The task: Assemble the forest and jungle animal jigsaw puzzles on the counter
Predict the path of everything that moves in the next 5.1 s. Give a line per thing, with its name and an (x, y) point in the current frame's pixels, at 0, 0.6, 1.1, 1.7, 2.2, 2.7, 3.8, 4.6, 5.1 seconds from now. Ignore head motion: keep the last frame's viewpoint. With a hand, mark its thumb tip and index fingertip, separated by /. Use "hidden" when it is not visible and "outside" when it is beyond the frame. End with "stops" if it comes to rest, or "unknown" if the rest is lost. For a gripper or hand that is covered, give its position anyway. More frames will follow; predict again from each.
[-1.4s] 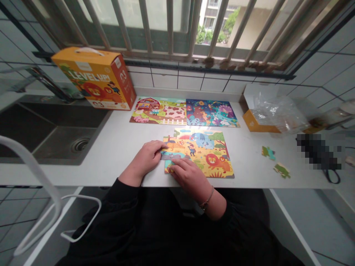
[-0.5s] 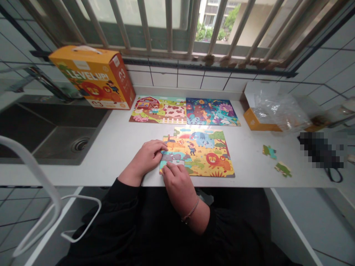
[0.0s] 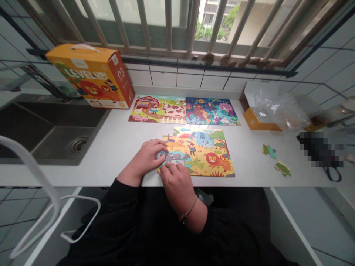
teal corner puzzle piece with orange plant: (161, 170) (175, 173) stops
green treetop corner puzzle piece: (282, 169) (282, 169) (282, 169) (278, 167) (277, 168) (277, 167) (255, 165) (187, 147) (200, 155)
left hand: (163, 155)/(168, 154) (166, 157)/(167, 156) (167, 166)/(167, 160) (166, 176)/(167, 159) (166, 173)/(167, 158) (166, 174)/(165, 162) (169, 173)/(168, 160) (185, 155)/(190, 142) (194, 160)/(195, 146)
right hand: (160, 172)/(162, 171) (177, 178)/(175, 179) (259, 170)/(258, 169) (271, 170)/(277, 164) (272, 170)/(277, 165) (272, 169)/(278, 165) (260, 163)/(261, 157) (192, 145)/(191, 140) (224, 140)/(223, 136)

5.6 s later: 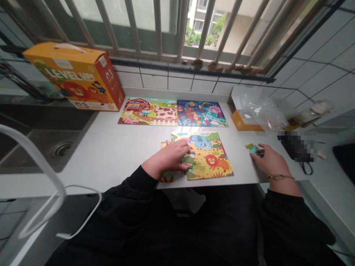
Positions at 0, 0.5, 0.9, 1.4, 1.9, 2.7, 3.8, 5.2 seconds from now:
green treetop corner puzzle piece: (187, 160) (172, 138) (168, 139) stops
teal and green edge puzzle piece: (252, 149) (202, 164) (187, 166) (187, 165) (187, 164) (181, 177) (178, 176) (177, 176)
left hand: (187, 165)/(189, 157) (174, 149)/(173, 141) (167, 142)/(166, 135) (166, 140)/(167, 133) (166, 139)/(166, 134) (167, 139)/(166, 135) (167, 139)/(167, 137) (167, 139)/(168, 138)
right hand: (251, 154)/(258, 146) (208, 170)/(206, 159) (195, 172)/(188, 162) (196, 171)/(189, 163) (180, 170)/(190, 156) (183, 182)/(176, 171) (177, 181)/(173, 176) (178, 181)/(176, 177)

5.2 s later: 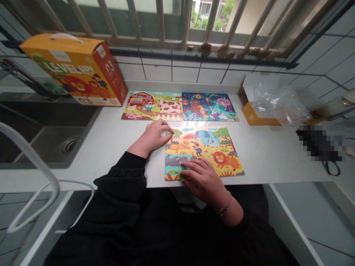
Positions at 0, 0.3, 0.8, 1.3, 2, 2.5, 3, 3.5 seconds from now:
left hand: (172, 135)/(173, 134) (172, 135)/(173, 134) (172, 136)/(173, 134) (172, 136)/(173, 134) (171, 136)/(172, 136) (189, 147)/(183, 132) (196, 155)/(194, 139) (205, 177)/(196, 150)
right hand: (183, 179)/(181, 175) (191, 175)/(186, 170) (186, 178)/(181, 171) (186, 178)/(180, 174) (190, 191)/(187, 172) (200, 158)/(203, 142) unknown

